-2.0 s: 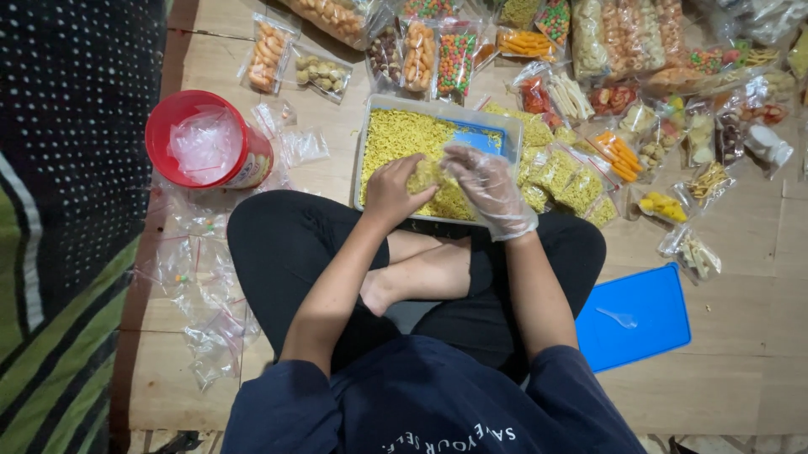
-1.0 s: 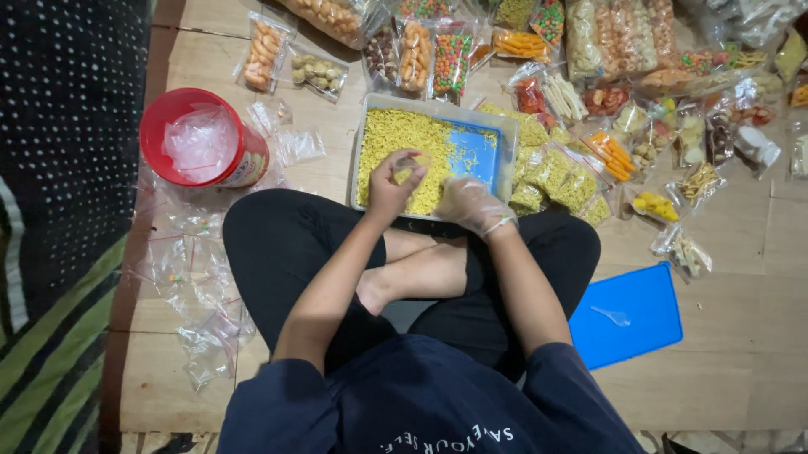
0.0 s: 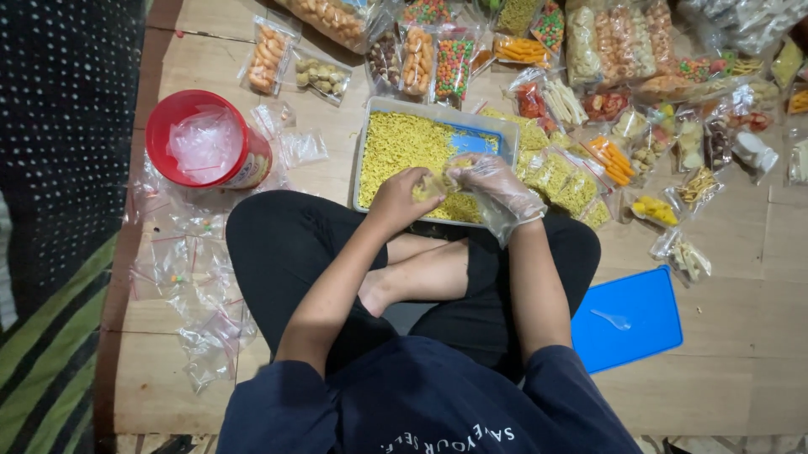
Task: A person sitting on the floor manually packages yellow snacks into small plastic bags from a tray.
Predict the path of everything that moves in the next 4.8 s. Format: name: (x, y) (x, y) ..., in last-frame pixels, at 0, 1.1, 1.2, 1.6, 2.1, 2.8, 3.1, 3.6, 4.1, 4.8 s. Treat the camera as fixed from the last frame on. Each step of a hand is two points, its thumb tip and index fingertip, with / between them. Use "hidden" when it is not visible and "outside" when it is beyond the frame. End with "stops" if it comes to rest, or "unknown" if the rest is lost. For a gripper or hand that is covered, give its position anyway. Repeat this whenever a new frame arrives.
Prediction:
small clear zip bag of yellow snacks: (428, 188) (428, 182) (426, 177) (409, 173) (391, 167) (392, 164) (398, 167) (429, 182) stops
left hand: (436, 203)/(429, 177) (436, 194)/(426, 164) (434, 192)/(426, 160) (429, 176)/(412, 155) (408, 167)/(392, 147) (398, 157)/(390, 144) (415, 159)/(407, 151) (433, 196)/(423, 168) (432, 192)/(421, 165) (429, 201)/(427, 154)
right hand: (452, 171)/(449, 165) (446, 170)/(439, 162) (461, 161)/(450, 155) (464, 153)/(458, 149) (467, 164)/(477, 150) (442, 198)/(440, 193) (440, 168)/(451, 174) (447, 165)/(440, 159) (440, 177)/(433, 160) (429, 183)/(438, 181)

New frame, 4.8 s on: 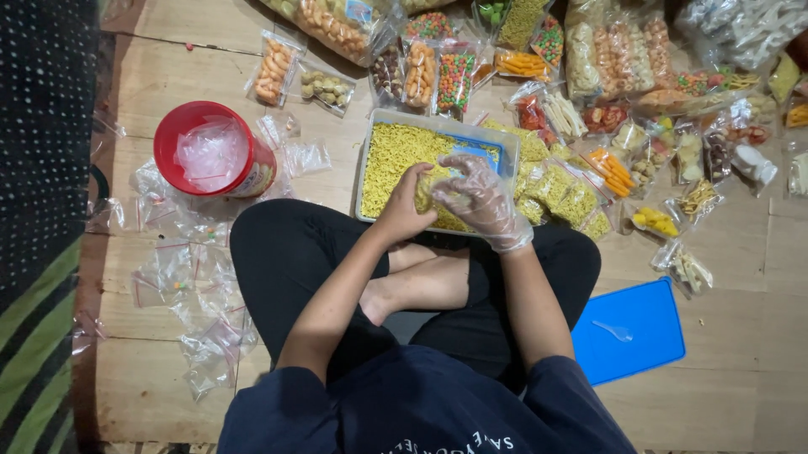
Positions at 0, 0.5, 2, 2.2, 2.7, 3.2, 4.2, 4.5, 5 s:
left hand: (432, 210)/(430, 164) (441, 213)/(432, 179) (435, 205)/(424, 182) (437, 208)/(425, 182) (442, 206)/(425, 182) (442, 203)/(424, 178) (438, 202)/(425, 171) (433, 195)/(424, 170) (437, 202)/(420, 164)
right hand: (433, 192)/(442, 191) (445, 181)/(455, 183) (457, 173)/(460, 170) (472, 168)/(454, 172) (463, 187)/(443, 173) (452, 189)/(438, 162) (469, 168)/(463, 165) stops

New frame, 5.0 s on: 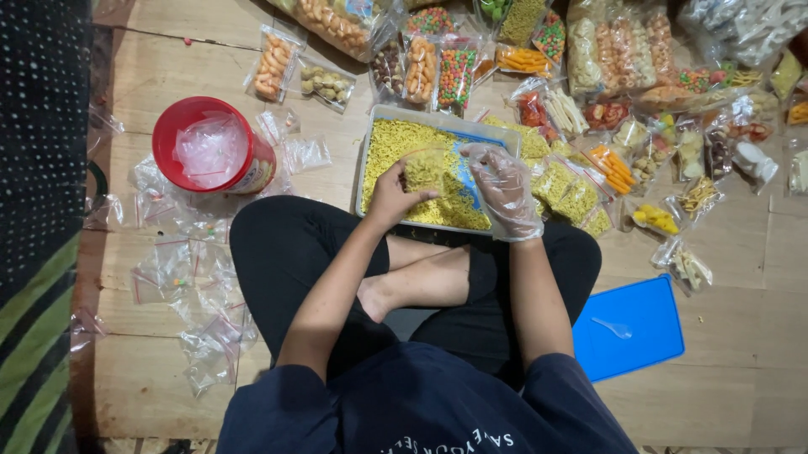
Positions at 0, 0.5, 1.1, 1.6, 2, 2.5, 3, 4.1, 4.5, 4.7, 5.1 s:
small clear zip bag of yellow snacks: (425, 173) (423, 173) (434, 183) (438, 194) stops
left hand: (437, 198)/(419, 160) (426, 193)/(417, 158) (438, 207)/(432, 167) (443, 213)/(443, 179) (440, 198)/(443, 179) (429, 181)/(434, 174) (434, 187)/(440, 182) (428, 178)/(432, 179) (424, 175)/(429, 175) (429, 178)/(436, 174) (429, 180)/(436, 174)
right hand: (466, 162)/(463, 157) (468, 161)/(465, 163) (466, 176)/(453, 160) (452, 186)/(450, 150) (447, 193)/(454, 186) (442, 196)/(446, 179) (438, 197)/(446, 193) (452, 185)/(452, 161) (447, 184)/(454, 174) stops

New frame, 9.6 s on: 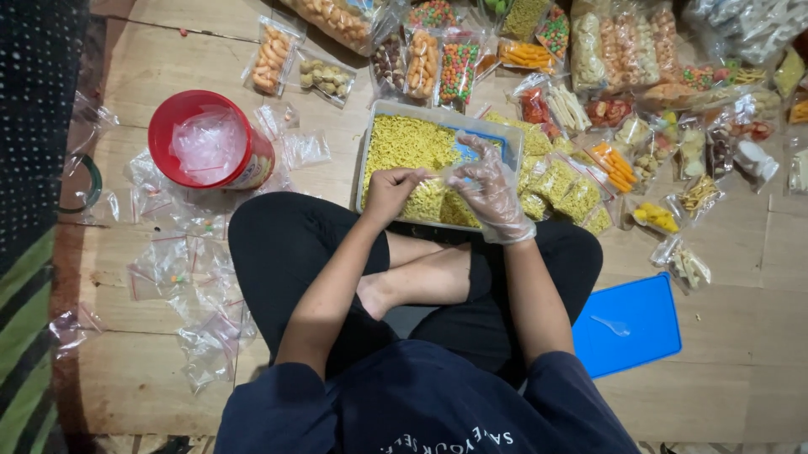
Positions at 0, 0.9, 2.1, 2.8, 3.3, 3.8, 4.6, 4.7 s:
small clear zip bag of yellow snacks: (432, 193) (437, 189) (574, 194) stops
small clear zip bag: (306, 150) (306, 150) (306, 150) (302, 155) (348, 140) (485, 237) (440, 225) (432, 218)
left hand: (421, 173)/(425, 176) (448, 198)/(423, 196) (341, 163)/(336, 158) (343, 184)/(313, 152) (318, 112)/(303, 104) (387, 152)/(388, 144) (412, 187)/(411, 181) (403, 183)/(404, 178)
right hand: (448, 181)/(461, 184) (446, 174)/(459, 153) (588, 152)/(602, 147) (585, 151)/(597, 147) (554, 133)/(552, 144) (408, 198)/(414, 188) (421, 186)/(435, 164) (424, 189)/(430, 183)

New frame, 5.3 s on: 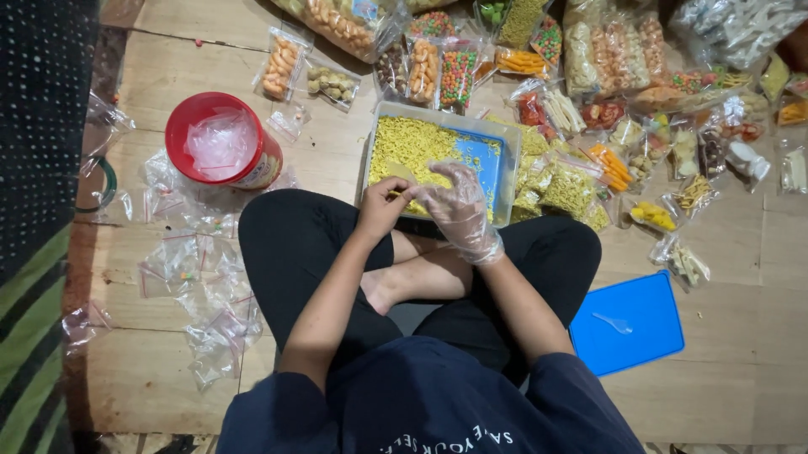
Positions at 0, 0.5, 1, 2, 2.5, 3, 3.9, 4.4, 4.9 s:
small clear zip bag: (407, 180) (417, 188) (419, 194) (405, 188) (413, 194) (442, 194) (445, 184) (426, 171) (427, 180)
left hand: (417, 190)/(414, 190) (411, 199)/(400, 207) (430, 215)/(424, 170) (422, 200)/(408, 171) (430, 208)/(420, 172) (440, 206)/(441, 174) (452, 195)/(443, 166) (443, 181)/(428, 154) (445, 190)/(433, 164)
right hand: (413, 192)/(423, 187) (432, 184)/(438, 188) (432, 188)/(442, 196) (455, 201)/(478, 213) (459, 196)/(460, 204) (455, 199)/(464, 207) (453, 183)/(455, 166) (476, 173)/(483, 164) (446, 215)/(450, 205)

